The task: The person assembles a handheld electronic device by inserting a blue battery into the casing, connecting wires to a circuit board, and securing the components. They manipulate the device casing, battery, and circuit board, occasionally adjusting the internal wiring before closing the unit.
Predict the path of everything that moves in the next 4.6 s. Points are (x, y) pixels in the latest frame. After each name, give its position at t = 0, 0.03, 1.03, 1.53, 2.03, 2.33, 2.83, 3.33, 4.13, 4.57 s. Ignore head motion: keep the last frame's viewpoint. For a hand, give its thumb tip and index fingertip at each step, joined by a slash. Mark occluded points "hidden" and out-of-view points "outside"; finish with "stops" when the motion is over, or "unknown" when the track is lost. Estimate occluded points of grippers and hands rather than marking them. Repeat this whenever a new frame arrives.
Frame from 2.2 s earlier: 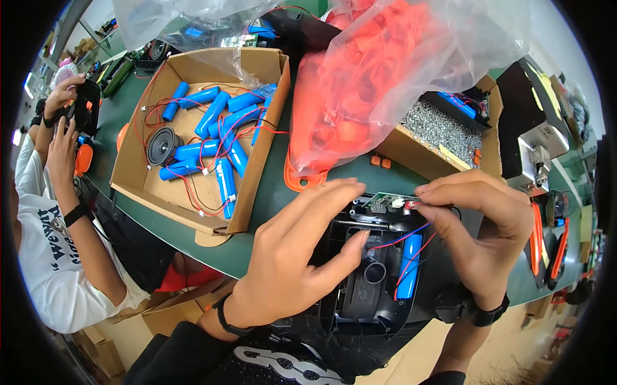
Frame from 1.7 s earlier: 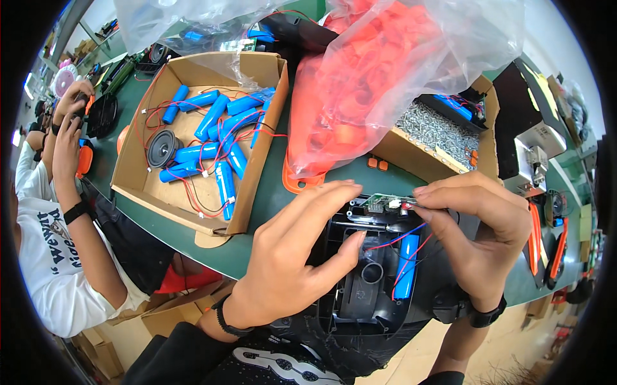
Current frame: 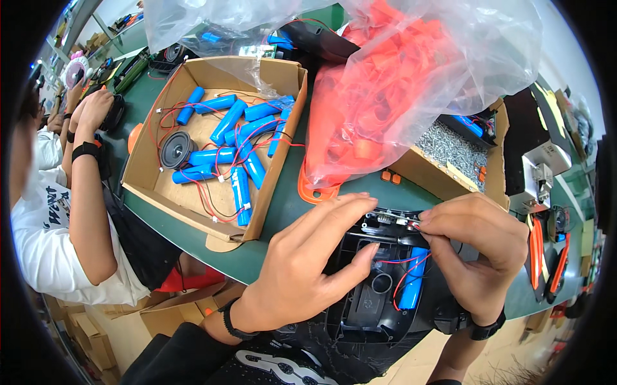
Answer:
small green circuit board: (393, 220) (393, 220) (392, 221) (390, 221) (389, 220) (392, 221) (390, 221) (393, 233) stops
left hand: (364, 249)/(368, 202) (364, 249)/(368, 202) (366, 249)/(374, 206) (365, 249)/(378, 203) (363, 248)/(379, 205) (363, 247)/(385, 214) (368, 239)/(380, 209) stops
right hand: (432, 231)/(431, 221) (432, 231)/(431, 222) (415, 234)/(418, 214) (414, 232)/(414, 214) (411, 230)/(406, 216) (412, 231)/(410, 221) (411, 227)/(411, 219) (427, 271)/(445, 235) (410, 261)/(421, 242) (411, 258)/(419, 231)

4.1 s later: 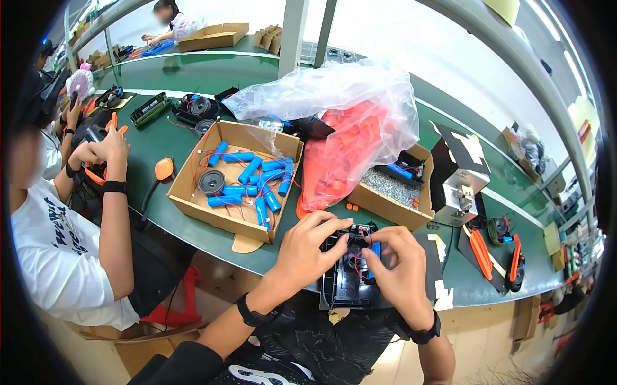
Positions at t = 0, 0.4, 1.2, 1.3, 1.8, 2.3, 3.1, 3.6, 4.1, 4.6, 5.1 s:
black device casing with blue battery: (351, 267) (351, 267) (353, 267) (355, 266) (349, 267) (355, 266) (354, 269) (338, 283) stops
round black speaker with wires: (204, 126) (204, 126) (204, 126) (204, 126) (204, 126) (204, 126) (204, 126) (204, 126) (217, 125) (183, 87) hidden
left hand: (344, 239)/(347, 221) (344, 240)/(346, 222) (338, 239)/(346, 221) (338, 240)/(346, 222) (340, 242)/(342, 218) (350, 240)/(354, 216) (349, 242)/(351, 218) (213, 168)/(218, 155) (209, 141)/(221, 122) (193, 92)/(181, 83) (422, 348)/(445, 315)
right hand: (370, 252)/(375, 239) (369, 245)/(371, 231) (392, 277)/(396, 268) (388, 280)/(391, 274) (390, 278)/(390, 279) (395, 269)/(396, 266) (390, 272)/(391, 271) (384, 274)/(384, 274) (390, 272)/(390, 267) (387, 267)/(390, 264) unknown

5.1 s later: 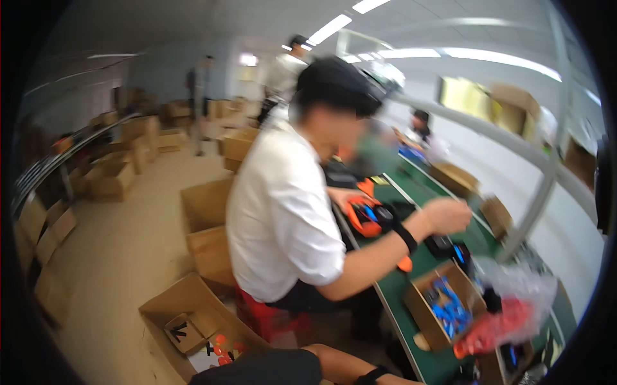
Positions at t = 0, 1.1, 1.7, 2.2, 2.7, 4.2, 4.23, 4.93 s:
black device casing with blue battery: (467, 373) outside outside stops
left hand: outside (463, 381)/(475, 370) (462, 378)/(473, 370) (462, 376)/(473, 369) (466, 375)/(475, 367) stops

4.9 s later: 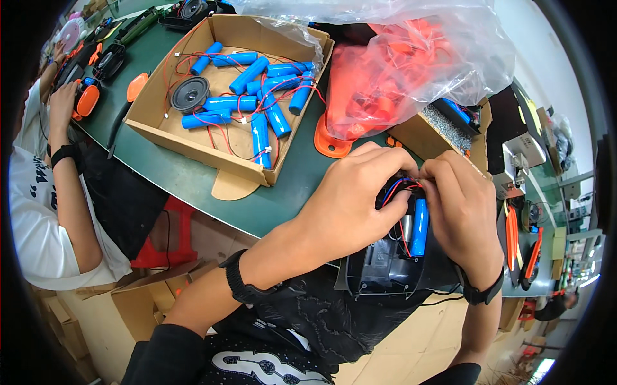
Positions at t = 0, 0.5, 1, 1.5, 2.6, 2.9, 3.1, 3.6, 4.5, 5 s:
small green circuit board: hidden hidden (412, 174) (407, 172) (404, 171) hidden hidden hidden (400, 170) (426, 163)
left hand: (401, 193)/(410, 173) (398, 193)/(408, 173) (410, 188)/(409, 167) (408, 182)/(408, 171) (411, 182)/(407, 165) (408, 179)/(422, 160) (401, 179)/(420, 167) (408, 176)/(409, 162) (397, 199)/(396, 140) (412, 216)/(403, 146)
right hand: (425, 183)/(430, 177) (424, 184)/(428, 177) (428, 183)/(433, 179) (430, 187)/(440, 174) (426, 185)/(433, 177) (428, 183)/(433, 176) (429, 183)/(433, 178) (428, 183)/(435, 176) (416, 181)/(418, 170) (441, 182)/(445, 166)

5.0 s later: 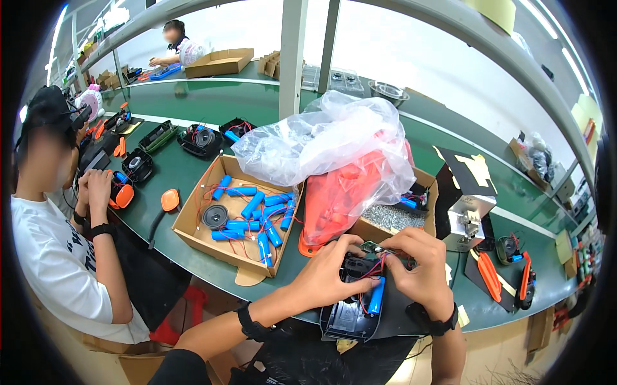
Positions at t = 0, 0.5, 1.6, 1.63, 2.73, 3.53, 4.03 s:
round black speaker with wires: (407, 261) (427, 276) (414, 285) (413, 285) hidden hidden hidden
left hand: (373, 284)/(361, 239) (381, 266)/(394, 243) (376, 273)/(386, 263) (376, 272)/(386, 262) (372, 256)/(378, 243) (375, 259)/(379, 253) (373, 260)/(379, 253)
right hand: (387, 257)/(385, 247) (400, 262)/(402, 254) (391, 274)/(397, 265) (391, 274)/(397, 265) (391, 262)/(397, 251) (386, 268)/(391, 256) (388, 270)/(392, 256)

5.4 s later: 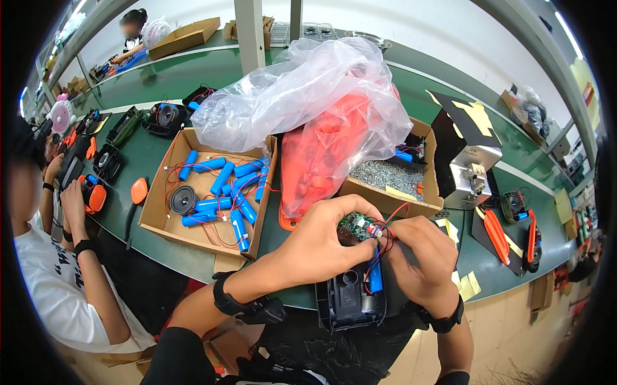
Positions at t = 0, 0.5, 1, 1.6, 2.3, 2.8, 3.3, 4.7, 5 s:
black device casing with blue battery: (352, 288) (352, 288) (352, 288) (352, 288) (352, 288) (352, 288) (352, 284) (344, 275) (345, 275)
round black speaker with wires: hidden (414, 247) (417, 250) (418, 245) (419, 251) hidden hidden (409, 236) (407, 237)
left hand: (372, 246)/(378, 223) (378, 252)/(383, 222) (377, 250)/(379, 226) (374, 243)/(376, 222) (376, 246)/(377, 227) (373, 243)/(376, 222) (371, 250)/(375, 230) (341, 252)/(340, 214) (339, 252)/(340, 214)
right hand: (389, 243)/(391, 229) (390, 241)/(394, 223) (387, 237)/(390, 221) (392, 226)/(394, 211) (391, 235)/(398, 233) (393, 237)/(398, 228) (395, 246)/(394, 231) (382, 227)/(382, 218) (381, 229)/(381, 219)

